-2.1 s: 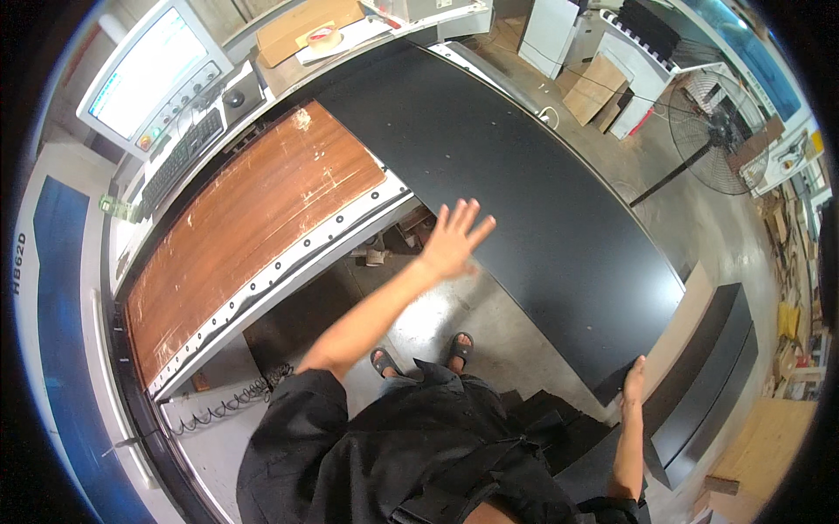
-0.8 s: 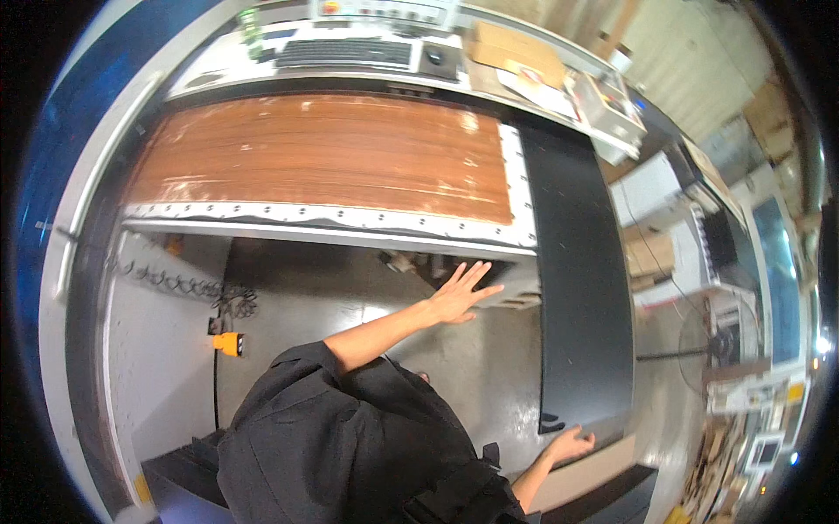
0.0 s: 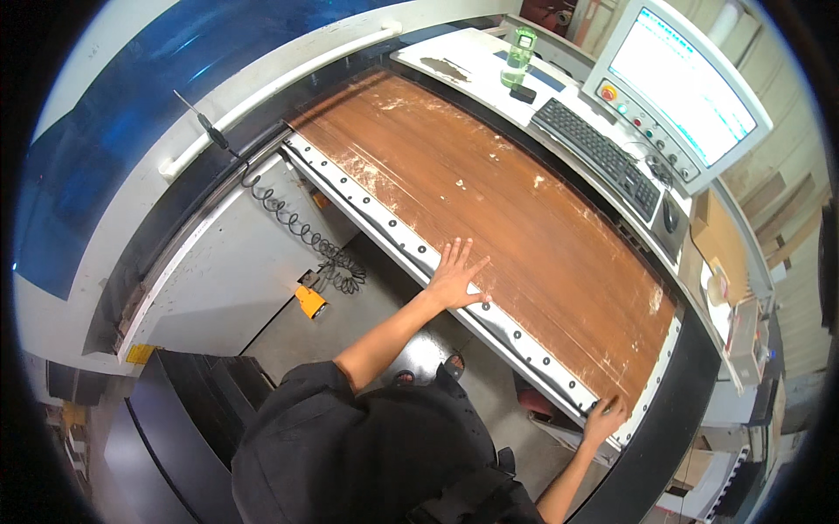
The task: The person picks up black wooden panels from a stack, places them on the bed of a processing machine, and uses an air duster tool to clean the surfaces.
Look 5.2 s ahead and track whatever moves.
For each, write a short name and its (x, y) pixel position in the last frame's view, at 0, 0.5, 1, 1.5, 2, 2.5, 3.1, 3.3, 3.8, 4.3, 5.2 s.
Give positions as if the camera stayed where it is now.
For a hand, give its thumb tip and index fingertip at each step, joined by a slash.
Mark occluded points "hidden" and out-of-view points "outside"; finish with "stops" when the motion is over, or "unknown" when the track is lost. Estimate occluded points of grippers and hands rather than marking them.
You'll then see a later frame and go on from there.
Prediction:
worn brown wood-grain board: (505, 229) (498, 224) (477, 205) (464, 198) (471, 201) stops
black wooden panel: (177, 439) (177, 439) (177, 439) (177, 439) (177, 439) (177, 439) (177, 439) (177, 439) (177, 439) outside outside
left hand: (489, 300)/(486, 255) (483, 301)/(476, 255) (448, 272)/(444, 228) (441, 260)/(438, 225) (518, 449)/(553, 435) outside outside outside/(301, 502) outside outside outside
right hand: (605, 400)/(620, 396) (631, 379)/(641, 384) (613, 360)/(625, 363) (591, 340)/(604, 334) (530, 317)/(527, 309) (490, 359)/(485, 353) (407, 412)/(404, 410) (339, 412)/(339, 410) (258, 460)/(256, 455) (245, 472)/(261, 470) (229, 490)/(244, 491)

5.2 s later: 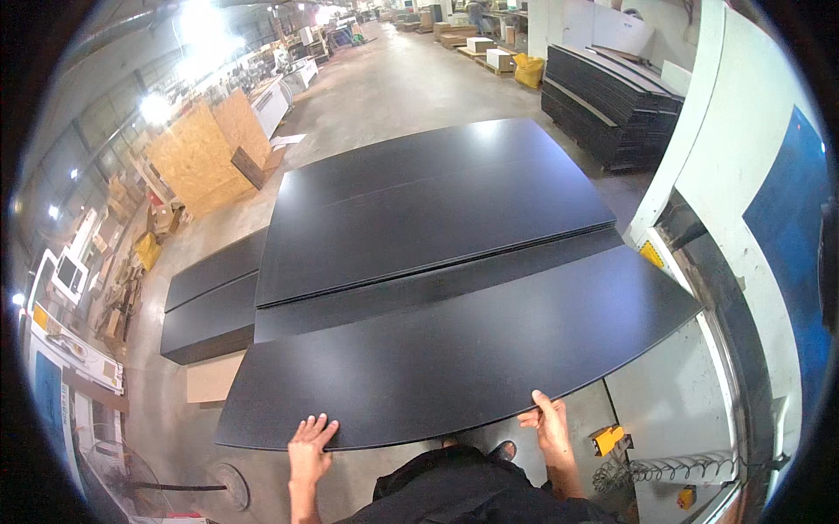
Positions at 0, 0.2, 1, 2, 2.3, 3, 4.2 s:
black wooden panel: (452, 367) (460, 358) (464, 278) (495, 315) (518, 350) (568, 496) outside
left hand: (324, 448)/(333, 423) (297, 434)/(300, 413) (264, 312)/(235, 314) (247, 300)/(241, 306) (287, 274)/(276, 290) (427, 328)/(407, 323) (627, 455)/(613, 431)
right hand: (536, 389)/(526, 403) (553, 360)/(541, 372) (474, 354)/(470, 353) (510, 392)/(487, 372) (523, 438)/(503, 416) outside outside/(474, 509)

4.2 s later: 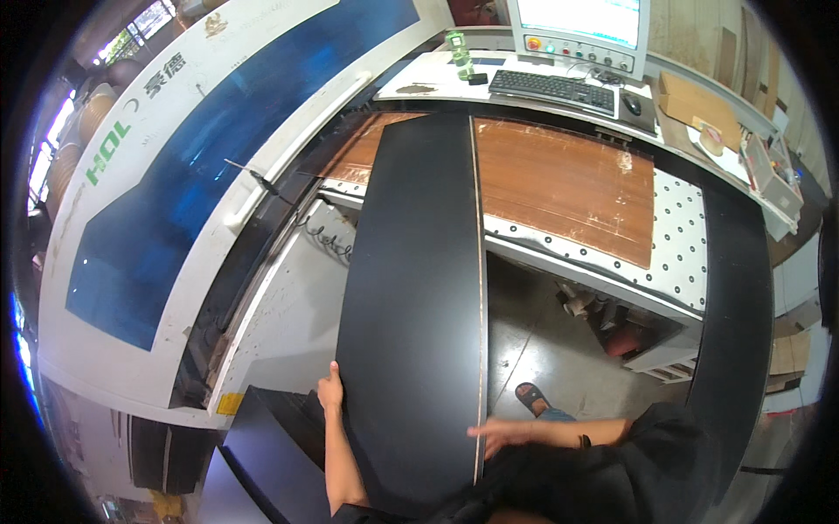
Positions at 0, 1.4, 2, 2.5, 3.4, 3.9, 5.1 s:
black wooden panel: (413, 301) (494, 264) (525, 241) (517, 228) (516, 233) (506, 237) (481, 223)
left hand: (331, 365)/(332, 384) (481, 358)/(479, 363) (552, 332)/(525, 304) (487, 309)/(460, 282) (418, 228)/(411, 224) (463, 194)/(458, 194) (421, 207)/(414, 191)
right hand: (466, 427)/(463, 441) (634, 302)/(640, 289) (627, 322)/(638, 302) (619, 309)/(635, 292) (636, 294)/(654, 291) (646, 282)/(662, 282) (660, 254)/(672, 246)

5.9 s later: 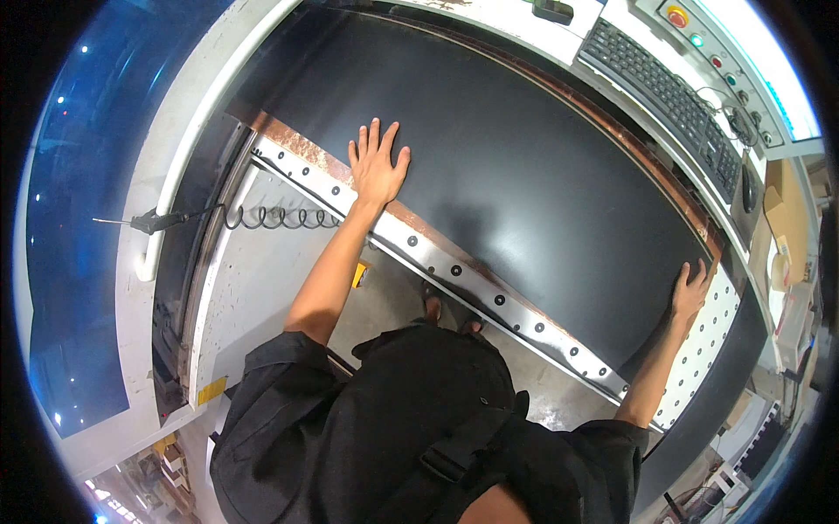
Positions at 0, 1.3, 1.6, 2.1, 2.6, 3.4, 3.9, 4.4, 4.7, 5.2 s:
worn brown wood-grain board: (439, 245) (439, 245) (439, 245) (439, 245) (455, 230) (450, 221) (457, 227) (457, 244) (458, 247) (445, 228)
black wooden panel: (485, 164) (524, 178) (524, 173) (502, 144) (490, 145) (490, 145) (497, 145) (523, 165) (532, 169) (515, 148)
right hand: (686, 264)/(701, 259) (664, 327)/(668, 336) (662, 327)/(663, 336) (663, 349)/(669, 348) (654, 368)/(658, 370) (658, 365)/(663, 364) (643, 350)/(659, 349) (638, 357)/(654, 354) (635, 357)/(653, 354) (642, 353)/(658, 350)

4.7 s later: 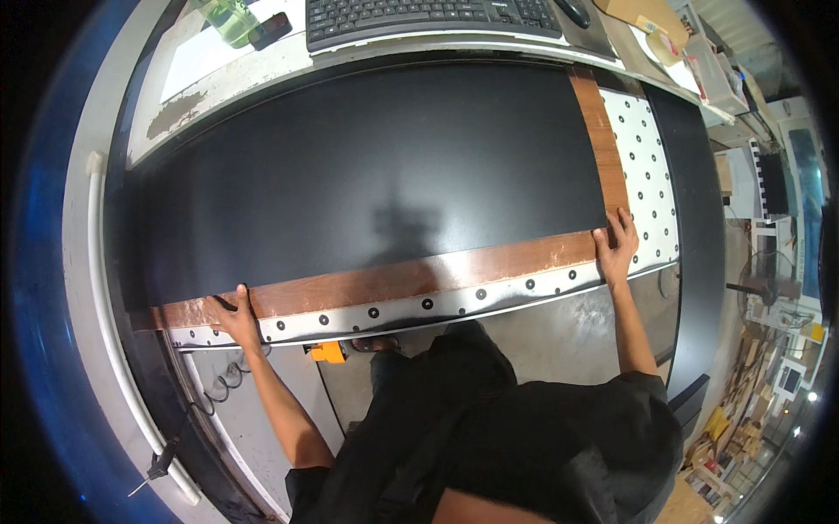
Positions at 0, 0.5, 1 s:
worn brown wood-grain board: (367, 284) (338, 296) (384, 286)
black wooden panel: (367, 170) (338, 168) (369, 163)

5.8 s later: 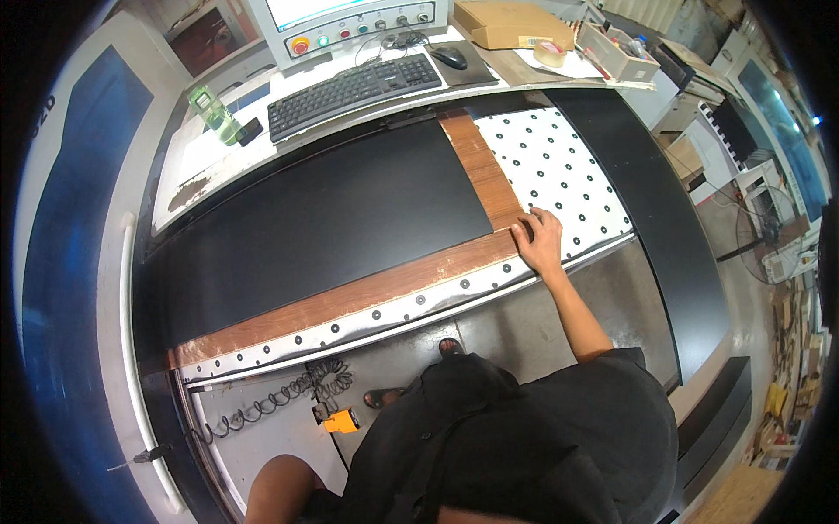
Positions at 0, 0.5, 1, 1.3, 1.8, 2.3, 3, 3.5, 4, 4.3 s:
air duster gun with coiled hose: (151, 455) (151, 455) (151, 455) (151, 455) (151, 455) (151, 455) (151, 455) (151, 455) (199, 491) (203, 486)
right hand: (515, 227)/(523, 218) (516, 226)/(524, 219) (519, 227)/(525, 219) (520, 227)/(525, 218) (520, 229)/(525, 220) (528, 222)/(532, 213) (265, 392)/(259, 386) (173, 459)/(140, 434) (215, 496)/(209, 486) (222, 493)/(213, 481)

